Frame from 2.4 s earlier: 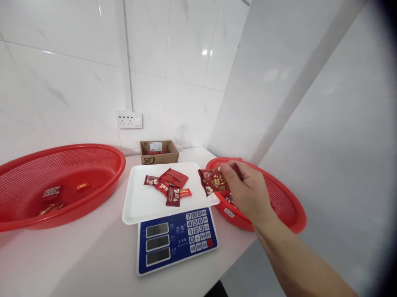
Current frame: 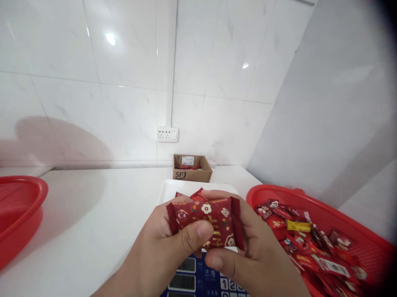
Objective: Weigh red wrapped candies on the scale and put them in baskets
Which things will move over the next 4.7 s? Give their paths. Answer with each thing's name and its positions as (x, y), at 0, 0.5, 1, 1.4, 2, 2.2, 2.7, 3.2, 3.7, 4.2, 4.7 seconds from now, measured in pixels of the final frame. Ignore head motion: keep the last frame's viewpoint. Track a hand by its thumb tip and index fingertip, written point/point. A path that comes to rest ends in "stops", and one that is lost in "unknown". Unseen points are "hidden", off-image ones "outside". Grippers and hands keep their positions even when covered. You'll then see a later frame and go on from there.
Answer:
large dark red floral candy packet: (207, 223) (216, 217) (219, 217) (217, 214) (219, 222) (212, 222) (214, 213) (214, 211) (210, 220) (206, 222) (198, 218)
left hand: (211, 220)/(210, 227) (211, 216)/(213, 221) (214, 221)/(216, 208) (214, 220)/(213, 200) (223, 227)/(220, 218) (210, 218)/(213, 223) (214, 216)/(220, 205) (214, 221)/(223, 213) (215, 230)/(230, 222) (220, 228)/(228, 219) (210, 221)/(220, 217)
right hand: (198, 249)/(199, 195) (212, 225)/(206, 216) (214, 221)/(199, 213) (213, 216)/(200, 226) (216, 216)/(218, 242) (213, 223)/(208, 236) (213, 217)/(195, 215) (208, 218)/(197, 218) (210, 230)/(195, 222) (208, 226)/(205, 225) (199, 234)/(189, 225)

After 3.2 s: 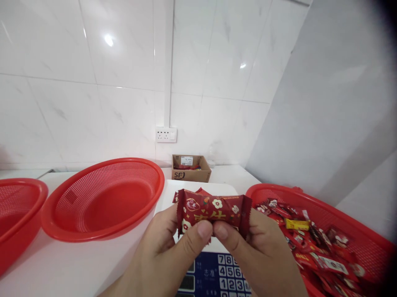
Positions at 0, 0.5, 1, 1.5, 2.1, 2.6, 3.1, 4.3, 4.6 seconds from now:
large dark red floral candy packet: (213, 211) (210, 220) (205, 222) (197, 218) (211, 216) (206, 218) (207, 208) (227, 212) (227, 212)
left hand: (213, 220)/(222, 212) (214, 229)/(229, 221) (218, 227)/(227, 217) (208, 220)/(218, 216) (208, 216)/(215, 213) (205, 218)/(210, 223) (205, 218)/(216, 211) (125, 211)/(126, 175) (183, 200)/(193, 184)
right hand: (207, 218)/(195, 218) (209, 230)/(194, 222) (207, 225)/(204, 224) (197, 233)/(187, 225) (214, 210)/(209, 220) (209, 222)/(204, 222) (215, 212)/(206, 206) (262, 286)/(263, 267) (264, 282)/(258, 270)

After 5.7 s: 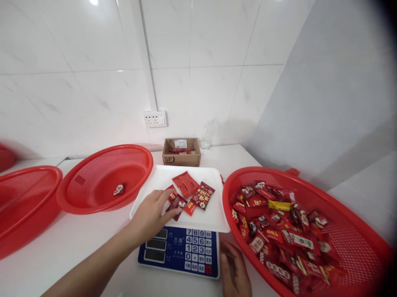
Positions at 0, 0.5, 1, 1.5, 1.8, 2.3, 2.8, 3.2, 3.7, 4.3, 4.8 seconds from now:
large dark red floral candy packet: (203, 196) (203, 196) (203, 196) (203, 196) (203, 196) (203, 196) (203, 196) (203, 196) (203, 194) (218, 266) (206, 260)
maroon wrapped candy: (177, 206) (152, 184) (105, 196) stops
red candy with gold lettering: (171, 193) (171, 193) (175, 198) (142, 197) (119, 196) (119, 196) hidden hidden hidden hidden hidden
small orange-red candy: (190, 208) (190, 208) (190, 208) (190, 208) (194, 207) (159, 199) (122, 191) hidden hidden hidden hidden
plain red candy packet: (185, 184) (185, 184) (185, 184) (185, 184) (185, 184) (185, 184) (188, 182) (151, 163) (117, 189) stops
left hand: (173, 206)/(173, 191) (152, 191)/(157, 182) (166, 204)/(179, 194) (169, 198)/(169, 188) (193, 213)/(199, 205) (143, 186)/(151, 176) (180, 186)/(187, 182) (141, 171)/(146, 172) (206, 197)/(202, 186) (206, 272)/(209, 232) (189, 279)/(196, 236)
right hand: (224, 253)/(222, 242) (223, 254)/(220, 243) (222, 254)/(220, 243) (223, 255)/(219, 243) (225, 256)/(222, 245) (223, 256)/(219, 244) (226, 259)/(222, 246) (226, 259)/(222, 246) (226, 258)/(223, 246) outside/(213, 244) (191, 277)/(206, 237)

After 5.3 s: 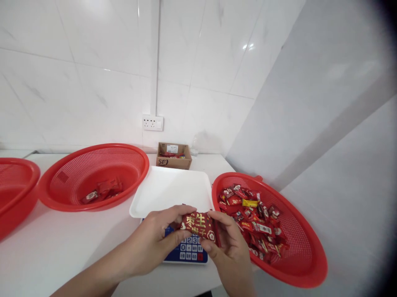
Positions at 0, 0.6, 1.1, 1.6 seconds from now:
large dark red floral candy packet: (198, 227) (226, 270) (230, 277) (174, 272)
left hand: (190, 231)/(197, 212) (210, 261)/(225, 262) (228, 289)/(234, 279) (175, 279)/(185, 261)
right hand: (202, 239)/(209, 216) (219, 278)/(221, 250) (222, 283)/(216, 267) (175, 276)/(167, 264)

